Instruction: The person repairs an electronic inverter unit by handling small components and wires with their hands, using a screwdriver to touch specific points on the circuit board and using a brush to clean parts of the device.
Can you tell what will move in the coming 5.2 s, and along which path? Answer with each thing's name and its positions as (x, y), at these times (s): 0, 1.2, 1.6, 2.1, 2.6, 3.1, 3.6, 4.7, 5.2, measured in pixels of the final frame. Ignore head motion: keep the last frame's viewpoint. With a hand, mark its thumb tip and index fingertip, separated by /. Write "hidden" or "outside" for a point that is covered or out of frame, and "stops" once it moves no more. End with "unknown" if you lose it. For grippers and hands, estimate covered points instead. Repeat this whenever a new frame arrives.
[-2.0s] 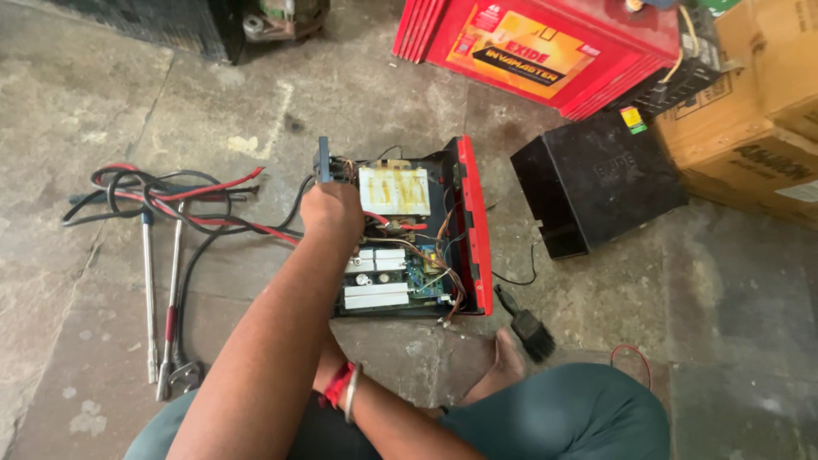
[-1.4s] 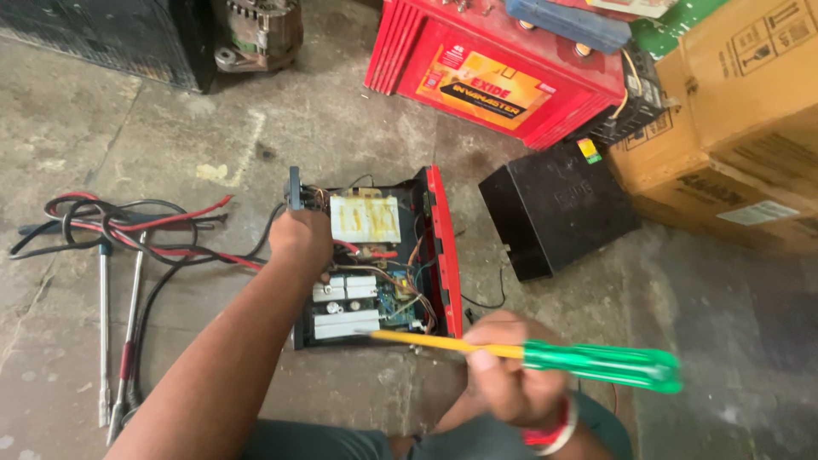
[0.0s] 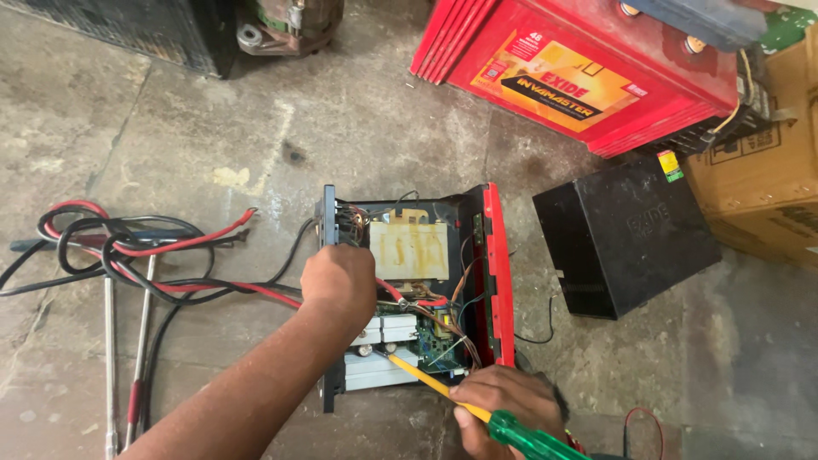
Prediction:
screwdriver with green handle and yellow shaft: (486, 417) (488, 424) (499, 454) outside outside outside outside stops
left hand: (352, 280)/(355, 277) (354, 282)/(355, 275) (351, 281)/(353, 277) (342, 281)/(339, 270) (343, 246)/(336, 253) (343, 278)/(337, 266) (338, 240)/(332, 249) (342, 272)/(337, 262) (341, 266)/(337, 259)
right hand: (457, 403)/(460, 388) (457, 412)/(461, 397) (492, 457)/(506, 447) outside outside outside (357, 408)/(366, 397) (346, 362)/(353, 356) (340, 354)/(356, 347)

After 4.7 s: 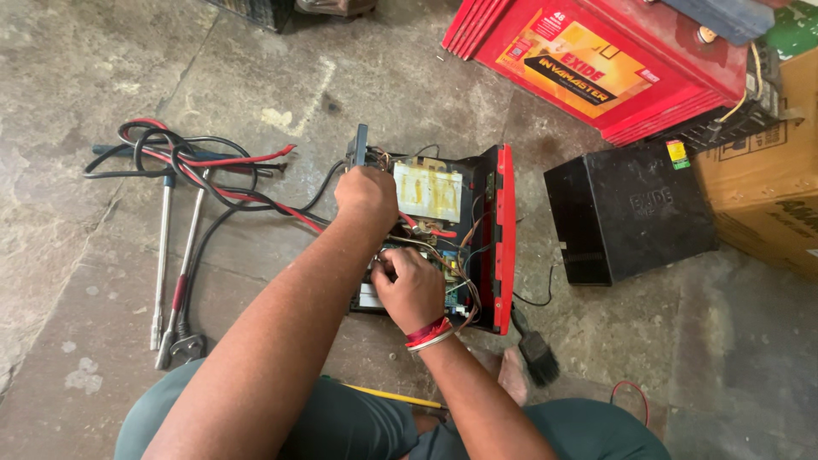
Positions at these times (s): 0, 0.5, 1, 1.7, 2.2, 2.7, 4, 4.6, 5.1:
right hand: (377, 265)/(384, 261) (372, 261)/(386, 260) (369, 254)/(382, 259) (382, 232)/(395, 231) (375, 246)/(393, 257) (398, 364)/(406, 362) (383, 274)/(387, 268) (380, 281)/(382, 273) (406, 277)/(392, 266)

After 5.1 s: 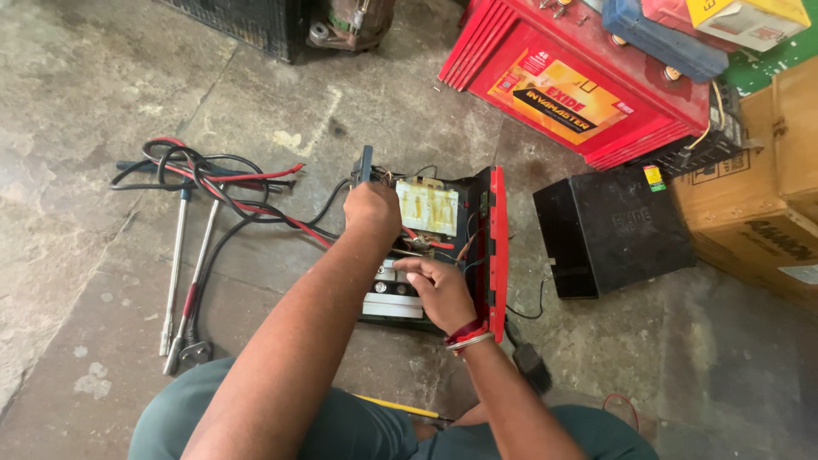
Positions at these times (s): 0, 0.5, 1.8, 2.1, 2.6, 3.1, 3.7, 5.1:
screwdriver with green handle and yellow shaft: (373, 400) (373, 400) (373, 400) (373, 400) (360, 362) (373, 367) stops
left hand: (385, 191)/(382, 202) (384, 209)/(381, 205) (372, 233)/(370, 221) (379, 207)/(377, 206) (383, 204)/(379, 202) (373, 201)/(370, 202) (378, 212)/(375, 208) (375, 211)/(371, 208)
right hand: (411, 277)/(398, 267) (384, 274)/(385, 268) (379, 303)/(370, 303) (361, 393)/(351, 388) (352, 392)/(348, 389) (381, 320)/(382, 313) (385, 276)/(385, 266) (385, 274)/(388, 266)

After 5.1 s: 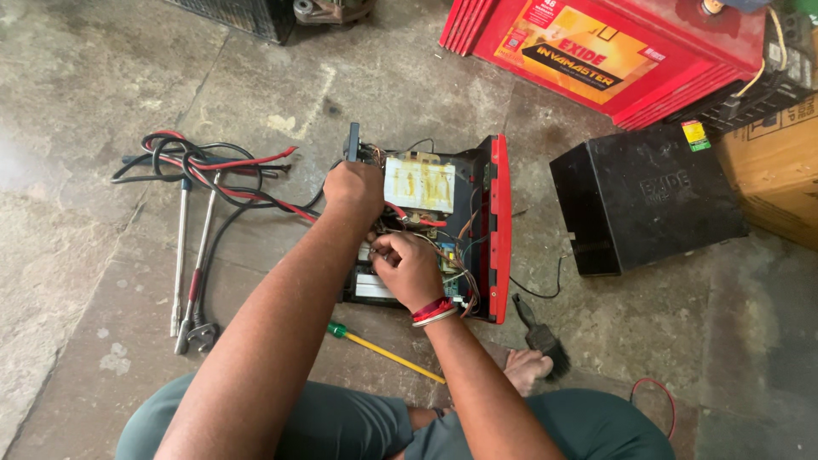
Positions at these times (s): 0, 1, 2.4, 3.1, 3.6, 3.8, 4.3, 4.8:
small metal bolt: (377, 250) (372, 251) (377, 259) (550, 311) (648, 413) (651, 406) (458, 317) (362, 192)
left hand: (368, 191)/(366, 188) (368, 194)/(367, 190) (366, 188)/(364, 186) (358, 329)/(355, 319) (489, 417)/(471, 406) (471, 394)/(464, 386) (445, 338)/(439, 328) (349, 193)/(365, 191)
right hand: (375, 255)/(378, 247) (368, 256)/(378, 248) (374, 257)/(389, 257) (554, 327)/(546, 306) (662, 425)/(642, 401) (663, 425)/(642, 398) (471, 316)/(468, 304) outside

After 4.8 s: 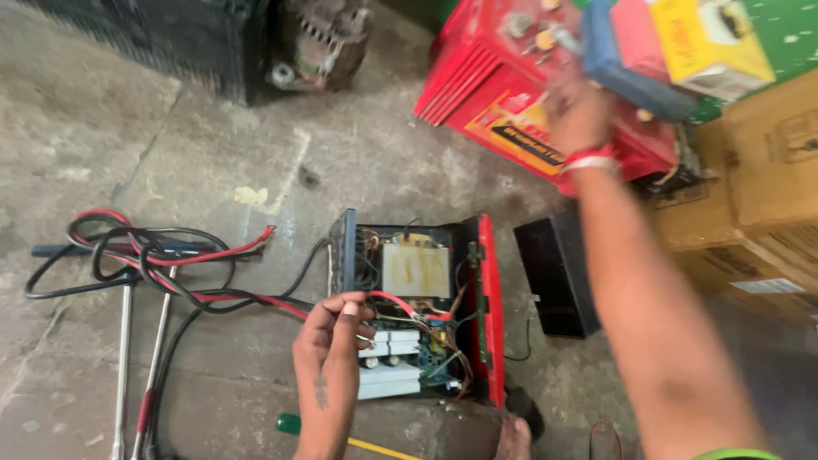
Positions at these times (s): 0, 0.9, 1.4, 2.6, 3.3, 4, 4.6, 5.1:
small metal bolt: (359, 299) (486, 393) (498, 449) (480, 457) (485, 452) (480, 452) (474, 443) (476, 443)
small metal nut: hidden (492, 373) outside outside outside outside (488, 451) (491, 455)
left hand: (346, 303)/(359, 296) (484, 407)/(472, 361) (474, 445)/(465, 418) (462, 444)/(462, 422) (461, 443)/(462, 424) (460, 443)/(460, 423) (456, 438)/(457, 420) (455, 434)/(455, 416)
right hand: (557, 94)/(556, 88) (504, 372)/(494, 370) outside/(525, 452) outside outside/(502, 457) outside (493, 457)/(494, 445) outside/(495, 444)

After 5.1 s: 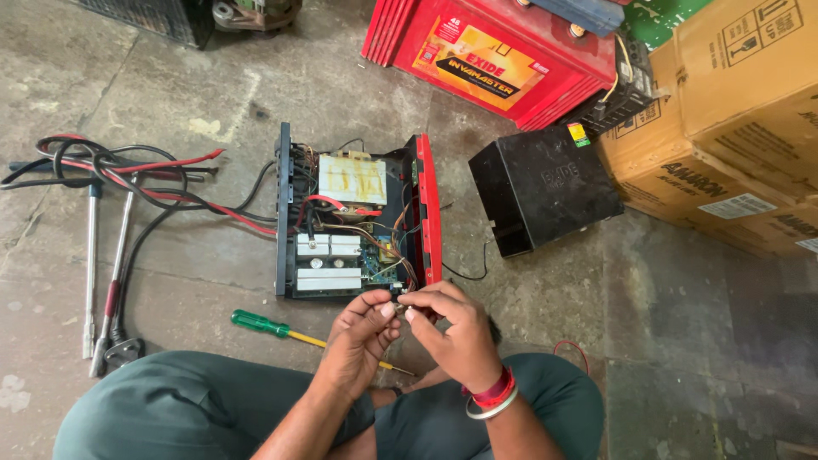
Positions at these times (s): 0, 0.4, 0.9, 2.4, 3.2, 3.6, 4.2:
small metal bolt: (399, 308) (394, 298) (394, 297) (402, 307) (399, 304) (389, 263) (360, 240)
small metal nut: (404, 308) (400, 297) (398, 297) (405, 307) (367, 337) (361, 328) (364, 330)
left hand: (386, 307)/(389, 296) (377, 299)/(377, 286) (384, 302)/(382, 290) (383, 308)/(394, 297) (380, 305)/(391, 292) (359, 296)/(378, 286) (352, 300)/(375, 294)
right hand: (416, 313)/(408, 300) (415, 301)/(404, 294) (408, 303)/(402, 294) (413, 316)/(411, 288) (406, 313)/(409, 298) (399, 268)/(399, 261) (362, 240)/(364, 236)

